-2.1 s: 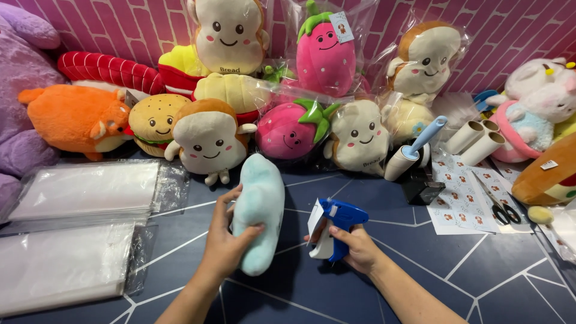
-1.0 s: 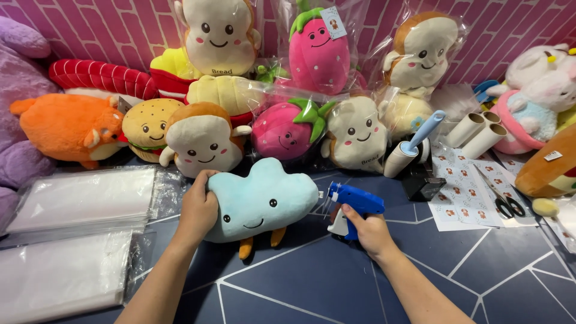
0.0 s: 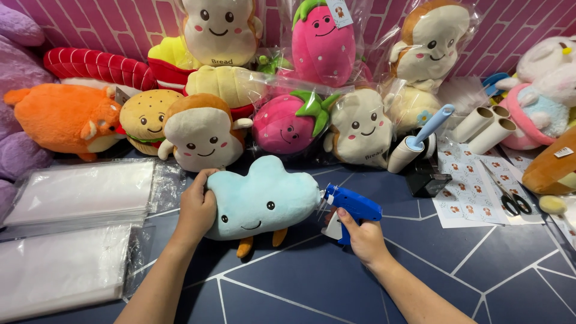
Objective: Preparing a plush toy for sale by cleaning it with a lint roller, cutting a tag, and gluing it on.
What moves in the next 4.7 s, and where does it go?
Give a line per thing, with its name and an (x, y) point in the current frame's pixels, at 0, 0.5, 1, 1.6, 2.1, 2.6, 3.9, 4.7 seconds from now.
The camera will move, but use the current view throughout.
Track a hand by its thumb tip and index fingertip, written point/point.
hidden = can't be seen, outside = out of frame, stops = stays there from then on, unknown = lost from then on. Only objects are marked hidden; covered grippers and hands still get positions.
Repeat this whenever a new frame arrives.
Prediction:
light blue cloud plush toy: (261, 202) (287, 205) (289, 204) (283, 199) (273, 191) (271, 190) (273, 196) (272, 196)
blue tagging gun: (352, 208) (374, 218) (375, 217) (353, 239) (350, 229) (351, 229) (351, 232) (345, 234)
small printed paper tag: (324, 204) (351, 198) (353, 196) (323, 223) (317, 216) (317, 214) (319, 217) (313, 225)
left hand: (205, 193)/(220, 173) (225, 206)/(248, 177) (264, 203)/(262, 169) (291, 241)/(261, 170) (282, 221)/(252, 174) (281, 220)/(249, 173) (288, 228)/(268, 187) (293, 208)/(294, 205)
right hand: (336, 208)/(329, 209) (362, 218)/(358, 222) (362, 217)/(357, 212) (331, 238)/(331, 220) (330, 232)/(328, 222) (331, 230)/(329, 220) (335, 235)/(329, 220) (327, 238)/(321, 223)

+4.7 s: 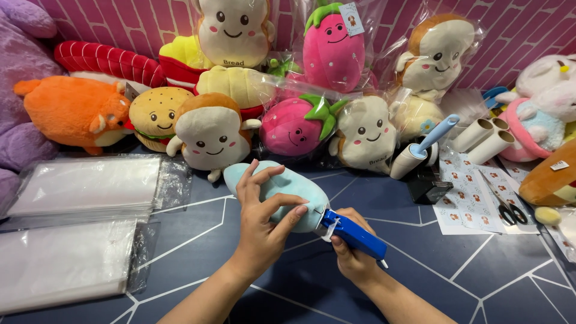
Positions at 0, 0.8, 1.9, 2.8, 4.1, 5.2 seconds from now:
blue tagging gun: (353, 234) (352, 235) (344, 229) (355, 216) (357, 225) (353, 220)
small printed paper tag: (321, 224) (321, 225) (313, 233) (324, 222) (326, 218) (320, 211)
left hand: (304, 206)/(305, 204) (311, 214)/(312, 215) (303, 214)/(302, 206) (257, 186)/(257, 164) (283, 222)/(261, 174) (266, 195)/(253, 178)
right hand: (335, 237)/(328, 223) (335, 239)/(326, 226) (328, 232)/(322, 216) (337, 223)/(322, 210) (329, 224)/(333, 227) (332, 216)/(329, 217)

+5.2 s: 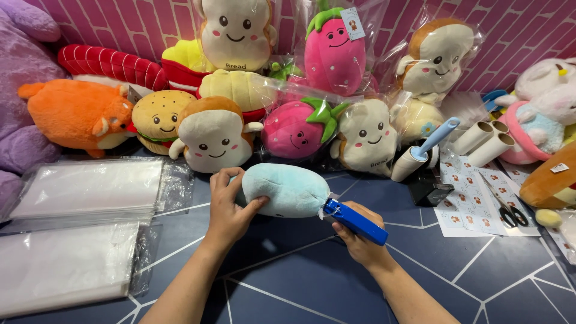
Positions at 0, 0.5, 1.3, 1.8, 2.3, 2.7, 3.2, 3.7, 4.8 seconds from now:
light blue cloud plush toy: (283, 190) (285, 187) (278, 176) (279, 168) (277, 171) (284, 181) (284, 188) (281, 185) (289, 180)
blue tagging gun: (356, 221) (365, 212) (380, 185) (519, 189) (485, 194) (479, 196) stops
small printed paper tag: (322, 212) (324, 213) (335, 170) (331, 162) (336, 171) (343, 187) (339, 200) (337, 199) (345, 187)
left hand: (268, 197)/(255, 180) (272, 202)/(255, 175) (245, 182)/(231, 157) (243, 178)/(236, 162) (251, 184)/(235, 158) (252, 186)/(243, 169) (256, 185)/(239, 164) (258, 181)/(236, 161) (243, 184)/(244, 171)
right hand: (334, 218)/(332, 219) (344, 208)/(336, 212) (372, 185)/(367, 182) (528, 198)/(530, 202) (494, 197)/(494, 198) (491, 195)/(495, 207) (346, 197)/(343, 177) (339, 199)/(342, 188) (336, 196)/(343, 174)

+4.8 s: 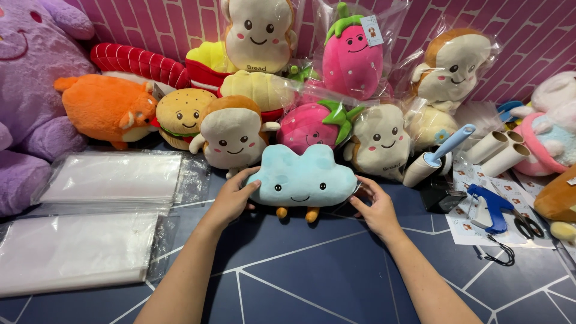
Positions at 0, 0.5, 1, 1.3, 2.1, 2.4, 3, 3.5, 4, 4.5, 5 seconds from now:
pack of clear plastic bags: (79, 252) (79, 252) (79, 252) (76, 253) (64, 252) (61, 255) (69, 259) (120, 248) (125, 245) (128, 246) (130, 244)
left hand: (259, 180)/(260, 169) (241, 180)/(238, 166) (64, 230)/(33, 216) (62, 233)/(39, 224) (45, 239)/(38, 226) (40, 241)/(29, 228) (2, 259)/(4, 247) (59, 252)/(62, 240) (48, 250)/(51, 243) (77, 247)/(75, 235) (86, 238)/(90, 238)
right hand: (348, 198)/(355, 176) (356, 200)/(360, 175) (380, 182)/(369, 189) (295, 229)/(303, 235) (140, 250)/(151, 243) (134, 249)/(153, 242) (144, 246)/(161, 244) (205, 226)/(206, 238) (209, 228)/(208, 224) (210, 223)/(220, 221) (213, 224)/(223, 221)

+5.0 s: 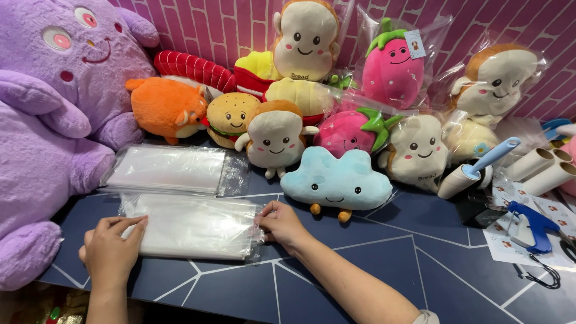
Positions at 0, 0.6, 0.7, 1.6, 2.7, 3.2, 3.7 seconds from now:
single clear plastic bag: hidden (210, 226) (209, 225) (242, 230) (198, 223) (214, 221) (234, 223)
left hand: (144, 221)/(145, 222) (142, 222)/(141, 210) (148, 226)/(154, 219) (149, 223)/(155, 229) (135, 224)/(126, 213) (147, 221)/(109, 207) (149, 219)/(107, 208)
right hand: (253, 219)/(263, 216) (271, 217)/(279, 207) (267, 214)/(273, 203) (312, 217)/(311, 214) (241, 221)/(248, 213) (267, 213)/(272, 208) (290, 227)/(296, 222)

